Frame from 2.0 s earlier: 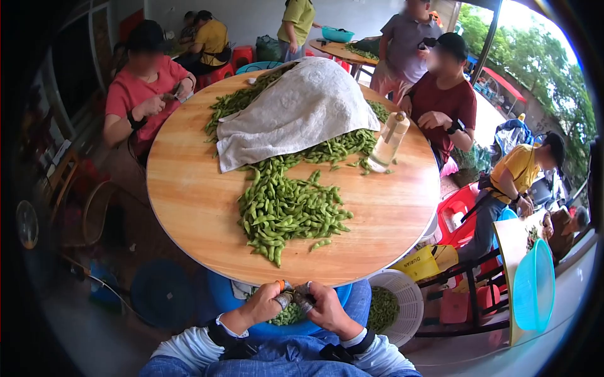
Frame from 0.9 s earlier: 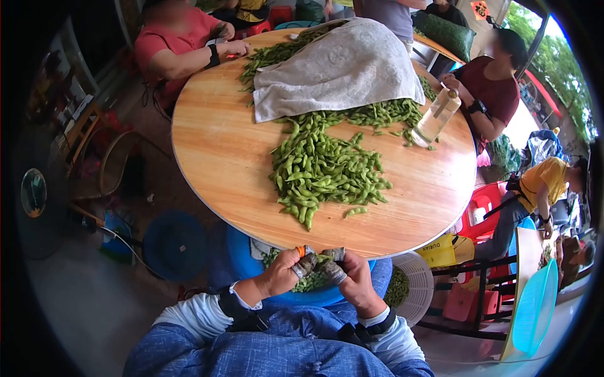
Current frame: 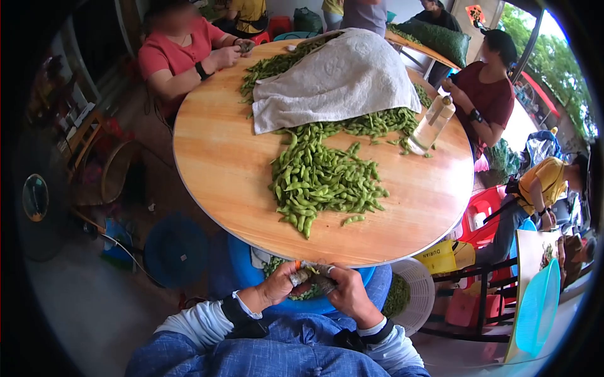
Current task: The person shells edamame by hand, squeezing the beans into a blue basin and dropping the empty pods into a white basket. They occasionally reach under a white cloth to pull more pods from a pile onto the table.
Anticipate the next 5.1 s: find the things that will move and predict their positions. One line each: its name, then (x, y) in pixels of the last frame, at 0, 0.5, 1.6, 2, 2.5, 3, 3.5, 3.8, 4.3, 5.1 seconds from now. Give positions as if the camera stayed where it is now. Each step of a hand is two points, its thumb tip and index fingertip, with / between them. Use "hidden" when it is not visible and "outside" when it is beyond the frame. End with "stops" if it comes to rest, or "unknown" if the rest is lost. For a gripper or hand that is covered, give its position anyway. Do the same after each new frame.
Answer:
green edamame pod: (353, 220) (353, 220) (353, 220) (349, 234) (342, 256) (319, 277) (318, 282) (320, 282) (319, 285) (320, 278)
left hand: (310, 272)/(317, 273) (310, 284)/(314, 280) (329, 305)/(334, 300) (361, 224)/(360, 224) (337, 261)/(336, 250) (304, 284)/(306, 279) (302, 283)/(303, 288) (312, 290)/(312, 292) (311, 292)/(305, 290) (309, 284)/(312, 280)
right hand: (326, 286)/(318, 271) (328, 289)/(323, 279) (393, 300)/(396, 296) (394, 296)/(396, 290) (342, 272)/(350, 250) (322, 283)/(319, 271) (331, 284)/(322, 281) (328, 285)/(322, 282) (326, 290)/(320, 286) (327, 287)/(318, 281)

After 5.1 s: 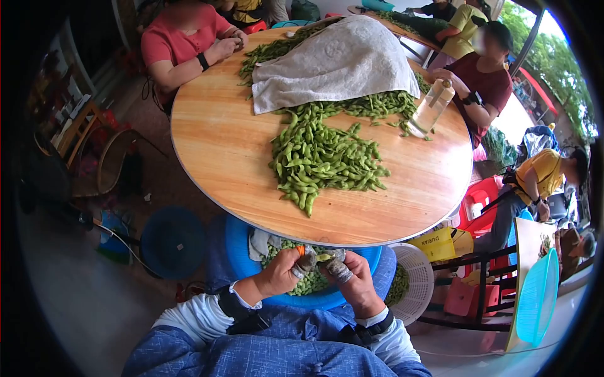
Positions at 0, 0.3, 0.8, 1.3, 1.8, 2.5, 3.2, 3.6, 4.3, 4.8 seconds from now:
green edamame pod: (324, 257) (318, 259) (323, 269) (321, 259) (316, 262) (311, 260) hidden hidden hidden hidden
green edamame pod: (310, 205) (310, 205) (310, 205) (310, 205) (310, 205) (310, 205) (310, 205) (314, 208) (330, 250) (333, 254)
left hand: (313, 262)/(316, 259) (304, 246)/(314, 258) (319, 272)/(315, 270) (315, 266)/(319, 266) (306, 261)/(312, 266) (306, 258)/(313, 258) (310, 237)/(307, 227) (305, 210)/(301, 208) (319, 251)/(320, 252) (324, 256)/(327, 250)
right hand: (332, 264)/(323, 259) (328, 267)/(320, 261) (326, 273)/(323, 273) (327, 261)/(322, 261) (325, 266)/(317, 259) (319, 264)/(318, 265) (414, 274)/(411, 273) (386, 271)/(382, 270) (339, 259)/(329, 258) (340, 265)/(331, 260)

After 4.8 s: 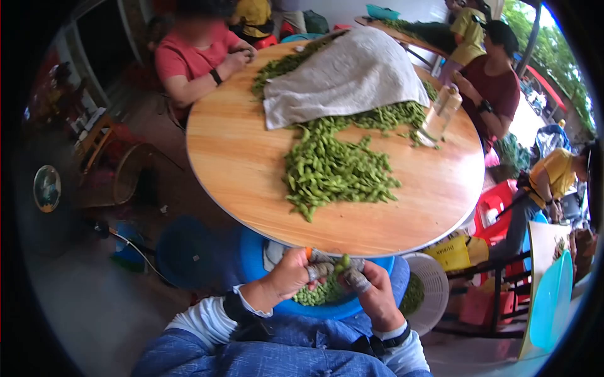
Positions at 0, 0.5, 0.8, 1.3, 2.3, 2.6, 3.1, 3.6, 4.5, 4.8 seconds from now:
left hand: (333, 266)/(337, 261) (333, 270)/(339, 262) (331, 271)/(329, 272) (326, 264)/(333, 272) (338, 269)/(333, 280) (338, 271)/(333, 280) (334, 273)/(331, 281) (336, 275)/(330, 283) (321, 282)/(327, 264) (325, 266)/(327, 260)
right hand: (348, 275)/(340, 269) (348, 276)/(341, 264) (344, 279)/(343, 261) (347, 280)/(350, 259) (351, 279)/(344, 265) (352, 279)/(344, 267) (349, 282)/(342, 268) (349, 281)/(340, 268) (342, 273)/(335, 264) (340, 276)/(335, 265)

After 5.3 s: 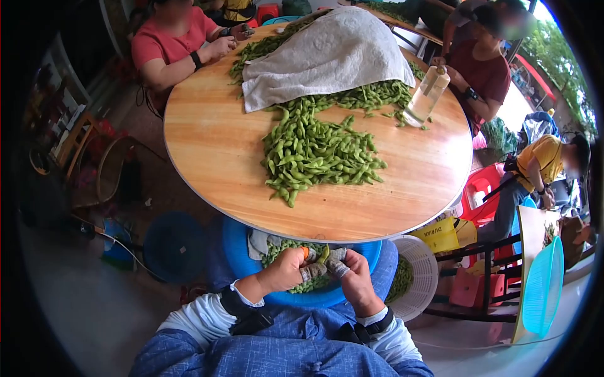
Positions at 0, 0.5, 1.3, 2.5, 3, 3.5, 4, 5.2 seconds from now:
green edamame pod: (324, 254) (314, 255) (315, 260) (313, 262) (310, 265) (345, 262) hidden hidden
left hand: (326, 261)/(326, 266) (307, 261)/(319, 258) (309, 253)/(315, 257) (304, 257)/(308, 254) (301, 255)/(306, 252) (304, 274)/(313, 260) (354, 203)/(354, 191) (343, 221)/(345, 214)
right hand: (328, 262)/(323, 255) (320, 266)/(321, 261) (322, 267)/(324, 258) (323, 270)/(324, 262) (316, 269)/(319, 263) (351, 265)/(356, 261) (417, 281)/(417, 281) (338, 244)/(337, 233)

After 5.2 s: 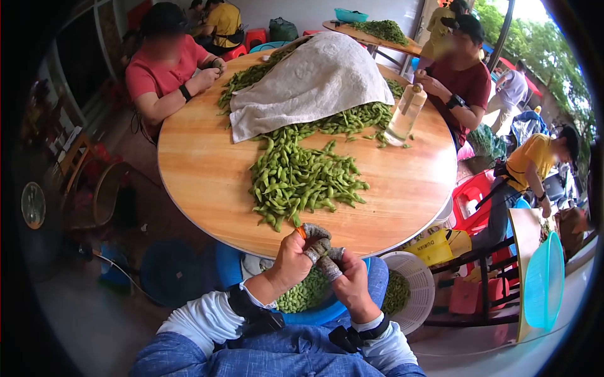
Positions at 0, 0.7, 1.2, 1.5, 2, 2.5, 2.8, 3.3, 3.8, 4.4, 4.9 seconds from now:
green edamame pod: (324, 251) (318, 268) (319, 275) (319, 275) (319, 279) (320, 275) (318, 273) (312, 274) (300, 277) hidden hidden
left hand: (324, 241)/(325, 235) (320, 261)/(317, 239) (322, 268)/(320, 252) (322, 271)/(324, 261) (324, 275)/(325, 274) (311, 286)/(312, 272) (316, 278)/(321, 271) (316, 274)/(320, 272) (295, 280)/(300, 284) (293, 296)/(292, 280) (331, 205)/(329, 207)
right hand: (321, 264)/(320, 253) (328, 270)/(321, 268) (327, 273)/(321, 271) (327, 273)/(320, 269) (325, 278)/(319, 274) (329, 278)/(323, 268) (326, 277)/(319, 266) (319, 278)/(314, 270) (307, 283)/(304, 279) (415, 284)/(416, 278) (375, 291)/(375, 288)

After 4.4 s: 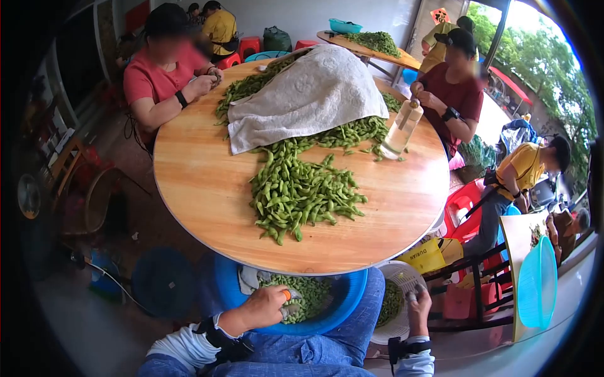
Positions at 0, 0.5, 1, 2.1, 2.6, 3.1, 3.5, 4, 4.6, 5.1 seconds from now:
green edamame pod: hidden hidden hidden (309, 236) (317, 281) (318, 281) (320, 286) (322, 289) (317, 289) (316, 289)
left hand: (298, 308)/(296, 292) (333, 218)/(330, 221) (330, 225)/(327, 215) (309, 210)/(310, 210) (312, 287)/(309, 279) (312, 287)/(316, 288) (312, 292)/(314, 290) (314, 294)/(315, 296) (304, 298)/(305, 287) (308, 290)/(310, 293)
right hand: (412, 292)/(413, 286) (374, 299)/(374, 297) (347, 283)/(347, 270) (331, 274)/(336, 251) (330, 287)/(321, 276) (330, 289)/(323, 281) (328, 289)/(320, 282) (331, 292)/(322, 287) (327, 291)/(318, 282) (320, 296)/(313, 288)

